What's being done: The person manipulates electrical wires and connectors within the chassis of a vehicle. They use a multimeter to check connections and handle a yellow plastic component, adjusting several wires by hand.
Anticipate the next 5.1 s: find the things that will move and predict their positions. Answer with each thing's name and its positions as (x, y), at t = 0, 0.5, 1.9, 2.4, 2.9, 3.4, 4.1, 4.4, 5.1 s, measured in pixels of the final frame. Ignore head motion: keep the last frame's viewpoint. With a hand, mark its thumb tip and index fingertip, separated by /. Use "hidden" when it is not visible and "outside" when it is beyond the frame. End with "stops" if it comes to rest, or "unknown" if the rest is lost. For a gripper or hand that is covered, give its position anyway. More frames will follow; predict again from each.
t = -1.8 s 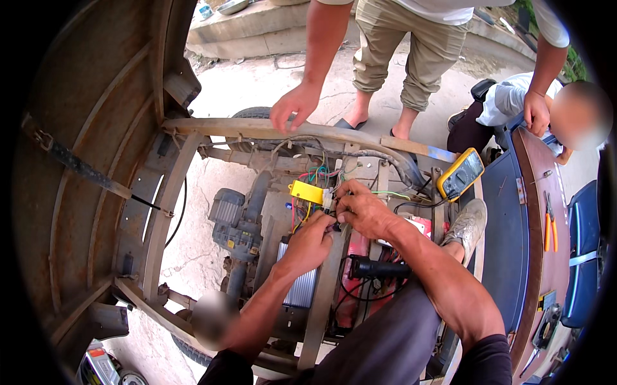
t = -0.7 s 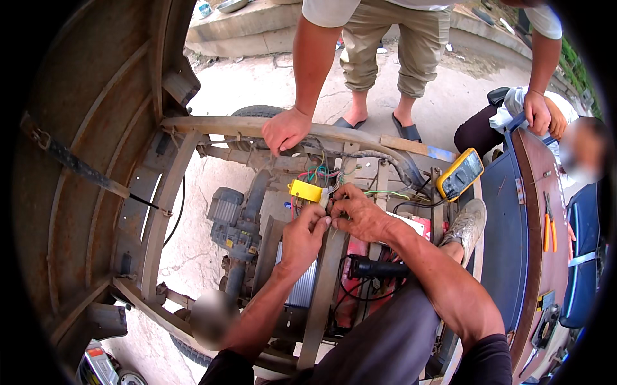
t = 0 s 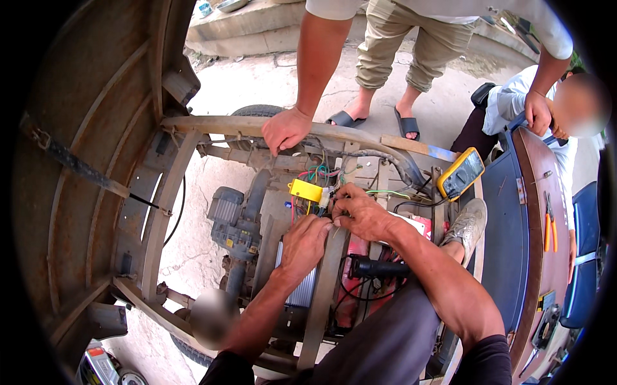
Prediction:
left hand: (328, 227)/(327, 224) (325, 223)/(324, 216) (334, 236)/(335, 232) (312, 224)/(312, 218) (301, 214)/(304, 215) (313, 221)/(310, 217) (312, 212)/(304, 210) (311, 211)/(305, 211) (313, 210)/(310, 211)
right hand: (339, 223)/(338, 219) (338, 226)/(336, 219) (342, 217)/(337, 201) (352, 212)/(353, 193) (355, 208)/(354, 188) (350, 212)/(348, 199) (357, 212)/(360, 213) (353, 203)/(347, 191) (345, 208)/(336, 191)

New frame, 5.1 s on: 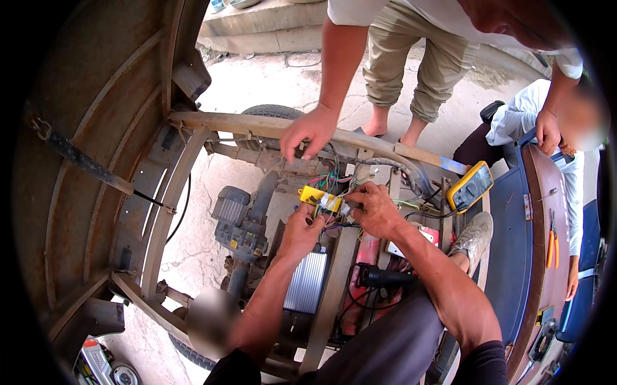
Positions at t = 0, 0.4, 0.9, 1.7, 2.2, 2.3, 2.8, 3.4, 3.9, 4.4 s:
yellow plastic junction box: (318, 198) (317, 197) (310, 197) (332, 205) (333, 206) (333, 206) hidden hidden hidden (329, 201)
left hand: (322, 216)/(319, 216) (321, 216)/(319, 216) (320, 215)/(317, 212) (320, 216)/(320, 211) (321, 216)/(321, 211) (321, 216)/(321, 211) (328, 227)/(323, 218) stops
right hand: (355, 215)/(347, 198) (357, 215)/(346, 208) (353, 217)/(346, 210) (350, 204)/(352, 207) (350, 203)/(351, 208) (350, 202)/(351, 207) (353, 225)/(350, 222) (351, 232)/(348, 229) (348, 216)/(348, 210) (359, 229)/(348, 224)

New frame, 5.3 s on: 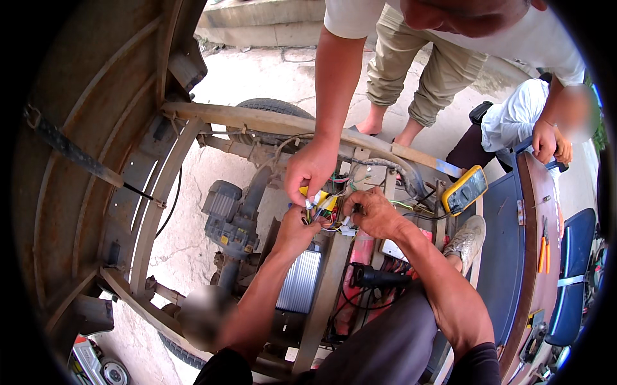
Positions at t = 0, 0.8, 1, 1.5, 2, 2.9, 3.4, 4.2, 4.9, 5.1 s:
yellow plastic junction box: (321, 199) (311, 197) (307, 194) (307, 194) (307, 194) (305, 189) (312, 190) (303, 189) (307, 191) (309, 192)
bundle of colored wires with white connectors: (330, 218) (332, 219) (334, 219) (334, 215) (327, 216) (323, 208) (313, 205) (310, 204) (332, 216) (336, 215)
left hand: (318, 226)/(321, 213) (326, 229)/(310, 212) (329, 232)/(326, 227) (321, 222)/(319, 217) (303, 214)/(301, 208) (312, 213)/(305, 196) (302, 206)/(298, 191) (300, 208)/(297, 194) (321, 217)/(330, 198) (333, 223)/(336, 212)
right hand: (354, 222)/(350, 215) (355, 222)/(354, 214) (357, 221)/(352, 212) (356, 208)/(352, 203) (351, 233)/(342, 225) (350, 220)/(341, 194) (354, 225)/(345, 216) (325, 221)/(325, 213) (346, 213)/(339, 207) (350, 211)/(344, 205)

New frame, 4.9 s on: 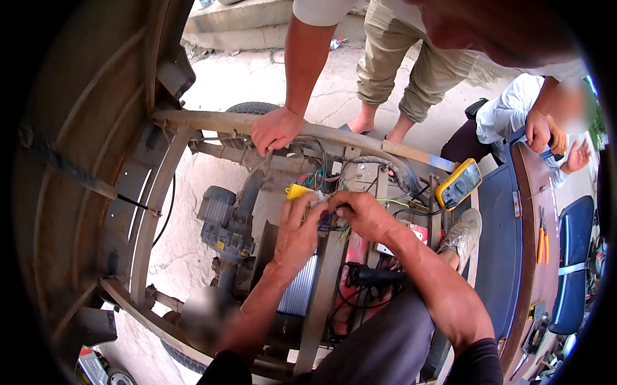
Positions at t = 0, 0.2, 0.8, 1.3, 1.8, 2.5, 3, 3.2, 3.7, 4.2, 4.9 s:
left hand: (316, 218)/(324, 199) (328, 223)/(330, 212) (329, 224)/(327, 219) (329, 224)/(326, 220) (328, 224)/(325, 220) (305, 217)/(305, 213) (334, 238)/(335, 231) (307, 212)/(308, 209) (317, 227)/(314, 219) (312, 227)/(315, 216) (311, 228)/(310, 220)
right hand: (341, 213)/(333, 207) (345, 210)/(339, 205) (342, 215)/(338, 202) (343, 216)/(339, 202) (344, 215)/(339, 203) (355, 217)/(339, 201) (358, 221)/(345, 210) (358, 220)/(347, 211) (357, 221)/(345, 204) stops

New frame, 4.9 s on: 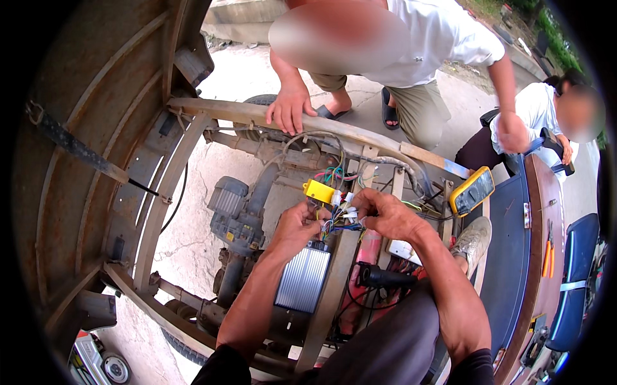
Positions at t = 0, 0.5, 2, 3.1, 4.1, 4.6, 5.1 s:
left hand: (323, 225)/(323, 217) (333, 229)/(335, 212) (337, 225)/(333, 214) (324, 216)/(327, 211) (341, 221)/(336, 222) (341, 219)/(338, 217) (341, 219)/(340, 218)
right hand: (367, 222)/(357, 207) (366, 224)/(355, 213) (364, 233)/(360, 223) (351, 212)/(354, 218) (349, 209)/(354, 227) (348, 204)/(351, 224) (350, 203)/(351, 224)

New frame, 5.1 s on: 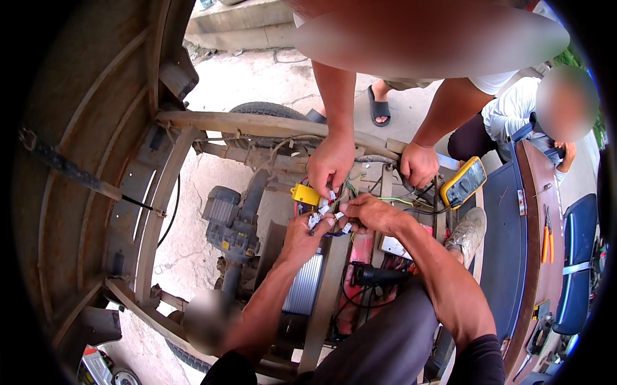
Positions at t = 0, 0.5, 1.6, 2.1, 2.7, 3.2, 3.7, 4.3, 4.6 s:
bundle of colored wires with white connectors: (329, 218) (327, 218) (328, 219) (328, 219) (334, 215) (323, 216) (315, 221) (316, 225) (319, 231)
right hand: (339, 204)/(342, 225) (338, 207)/(341, 226) (338, 206)/(339, 223) (338, 206)/(341, 225) (345, 213)/(344, 214) (327, 238)/(331, 226) (339, 236)/(342, 234) (382, 185)/(390, 167) (342, 246)/(339, 239)

